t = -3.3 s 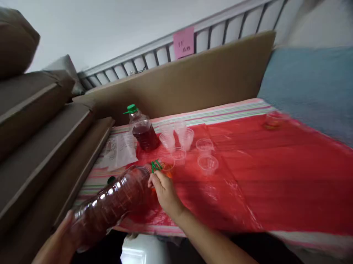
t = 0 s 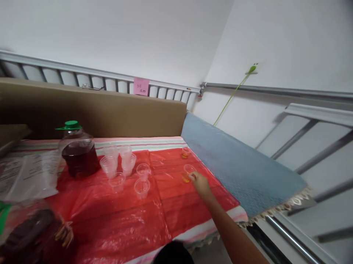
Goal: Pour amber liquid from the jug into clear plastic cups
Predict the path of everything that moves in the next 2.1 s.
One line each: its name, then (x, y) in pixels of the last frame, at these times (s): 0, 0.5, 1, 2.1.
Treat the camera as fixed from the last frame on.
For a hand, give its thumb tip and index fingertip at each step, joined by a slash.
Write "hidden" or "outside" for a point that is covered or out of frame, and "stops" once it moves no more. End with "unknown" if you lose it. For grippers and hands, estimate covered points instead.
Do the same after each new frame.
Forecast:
open plastic jug with green handle: hidden hidden (10, 254) (32, 252)
clear plastic cup: (188, 174) (192, 160) (188, 162) (188, 162)
right hand: (190, 176)/(188, 178) (190, 161)/(191, 163) (165, 161)/(163, 159) (59, 217)/(65, 231)

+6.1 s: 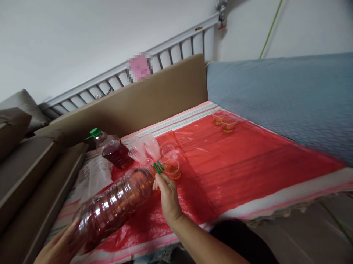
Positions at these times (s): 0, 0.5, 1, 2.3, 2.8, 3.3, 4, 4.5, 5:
open plastic jug with green handle: (116, 204) (122, 203) (98, 223) hidden hidden (90, 223) (77, 233) (48, 259) (94, 227)
clear plastic cup: (173, 170) (173, 170) (173, 170) (212, 153) (245, 132) stops
clear plastic cup: hidden hidden (148, 169) (148, 169) (148, 169) (148, 169) (152, 185) (154, 185) (155, 185)
right hand: (158, 173)/(158, 188) (143, 181)/(144, 196) (90, 231)/(91, 247) (214, 157)/(211, 159) (245, 134)/(245, 136) (201, 146)/(198, 143) (154, 189)/(156, 187) outside/(37, 245) (81, 215)/(97, 220)

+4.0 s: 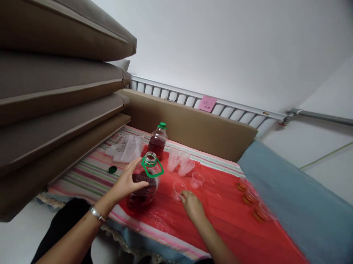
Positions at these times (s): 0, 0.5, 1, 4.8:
open plastic jug with green handle: (144, 183) (140, 187) (151, 188) (161, 184)
left hand: (147, 181)/(143, 159) (149, 186)/(144, 160) (131, 182)/(137, 188) unknown
right hand: (182, 196)/(181, 195) (148, 186)/(150, 176) (178, 180)/(177, 189) (185, 190)/(178, 198)

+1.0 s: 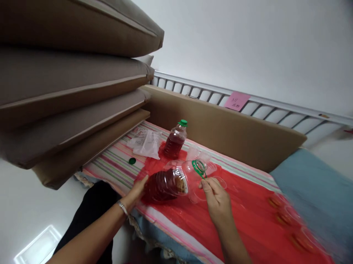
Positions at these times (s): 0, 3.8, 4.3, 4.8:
open plastic jug with green handle: (170, 183) (181, 181) (178, 179) (171, 182)
right hand: (202, 181)/(199, 190) (207, 192)/(198, 199) (218, 183)/(210, 192) (196, 179)/(190, 190)

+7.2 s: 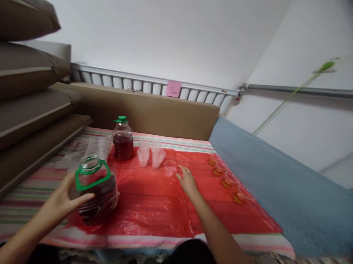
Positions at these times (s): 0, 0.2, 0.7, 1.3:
open plastic jug with green handle: (97, 194) (94, 193) (88, 194) (90, 195)
clear plastic cup: (170, 168) (169, 168) (153, 184) hidden
left hand: (93, 187)/(89, 167) (94, 189)/(88, 167) (89, 193)/(83, 165) (74, 200)/(83, 201)
right hand: (180, 174)/(179, 167) (169, 173)/(167, 173) (153, 183)/(152, 175) (92, 185)/(103, 187)

